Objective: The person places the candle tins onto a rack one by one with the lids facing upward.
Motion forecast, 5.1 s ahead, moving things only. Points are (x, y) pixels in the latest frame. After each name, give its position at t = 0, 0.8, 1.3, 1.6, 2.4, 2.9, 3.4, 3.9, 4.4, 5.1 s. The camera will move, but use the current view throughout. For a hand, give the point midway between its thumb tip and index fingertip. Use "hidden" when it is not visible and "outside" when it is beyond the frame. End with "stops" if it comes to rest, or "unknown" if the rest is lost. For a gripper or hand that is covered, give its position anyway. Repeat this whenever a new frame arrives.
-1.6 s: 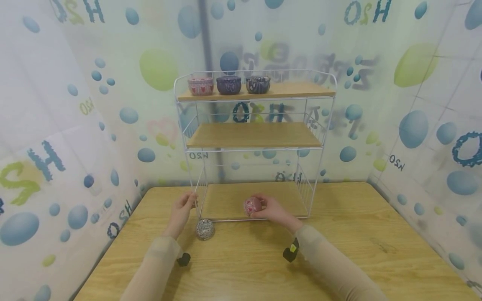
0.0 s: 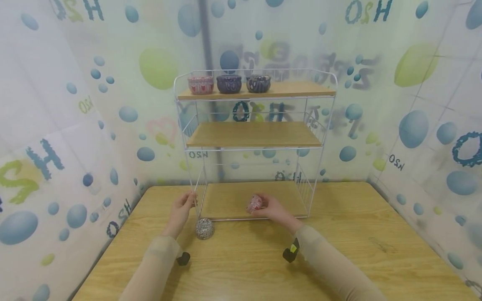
pink candle tin with red hearts: (256, 203) (255, 204) (256, 205) (256, 205) (257, 205) (256, 204) (257, 201) (259, 197) (259, 194) (264, 187)
right hand: (249, 204) (249, 205) (250, 206) (250, 207) (251, 206) (250, 205) (251, 203) (253, 200) (253, 197) (258, 190)

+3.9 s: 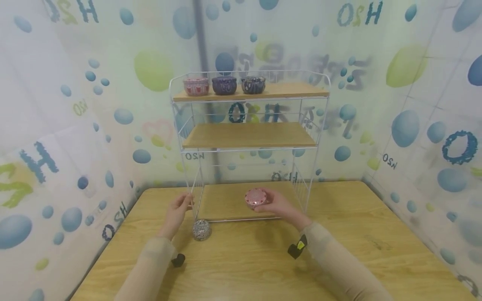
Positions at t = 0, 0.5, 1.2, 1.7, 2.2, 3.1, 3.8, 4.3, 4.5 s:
pink candle tin with red hearts: (255, 197) (256, 194) (260, 187) (264, 183) (265, 179) (271, 165) (274, 153) (278, 141) (279, 139)
right hand: (249, 201) (249, 197) (254, 190) (256, 186) (257, 181) (264, 166) (267, 154) (270, 143) (271, 140)

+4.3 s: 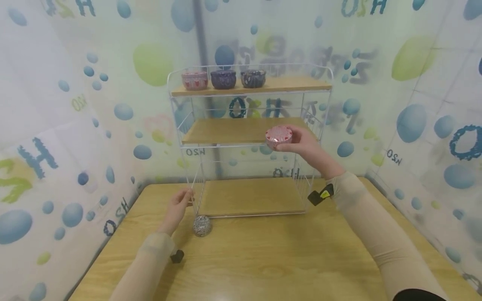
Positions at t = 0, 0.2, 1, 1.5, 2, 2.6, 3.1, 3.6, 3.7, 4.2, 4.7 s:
pink candle tin with red hearts: (279, 137) (280, 135) (283, 118) (286, 109) (290, 100) (289, 87) (290, 77) (293, 70) (293, 68) (290, 64) (288, 66)
right hand: (271, 139) (272, 136) (275, 118) (277, 110) (280, 100) (280, 87) (281, 78) (283, 70) (282, 70) (279, 65) (274, 68)

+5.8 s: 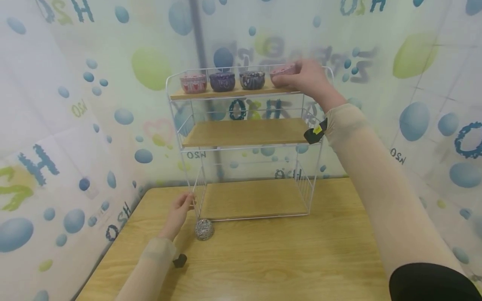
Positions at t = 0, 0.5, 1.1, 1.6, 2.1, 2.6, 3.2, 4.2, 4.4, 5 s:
right hand: (275, 78) (276, 80) (275, 77) (285, 74) (295, 75) (286, 102) (262, 146) (233, 199) (228, 204) (214, 215)

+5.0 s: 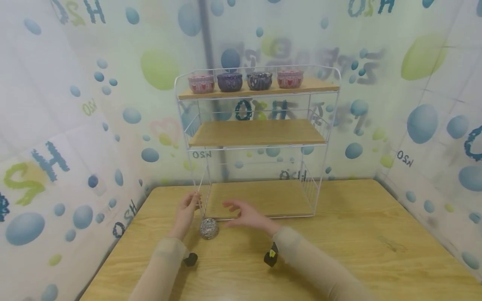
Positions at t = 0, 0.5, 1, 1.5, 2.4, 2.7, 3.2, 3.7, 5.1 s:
right hand: (219, 214) (211, 220) (206, 224) (204, 225) (205, 226) (207, 229) (205, 232) (206, 233) (211, 227)

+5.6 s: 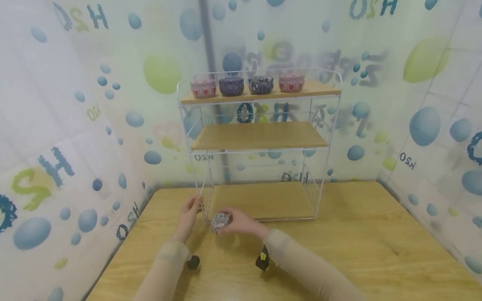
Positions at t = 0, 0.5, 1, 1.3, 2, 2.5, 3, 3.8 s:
silver-gray patterned candle tin: (221, 222) (220, 218) (221, 216) (220, 213) (217, 212) (216, 212) (217, 209) (218, 208)
right hand: (214, 224) (212, 221) (214, 217) (213, 213) stops

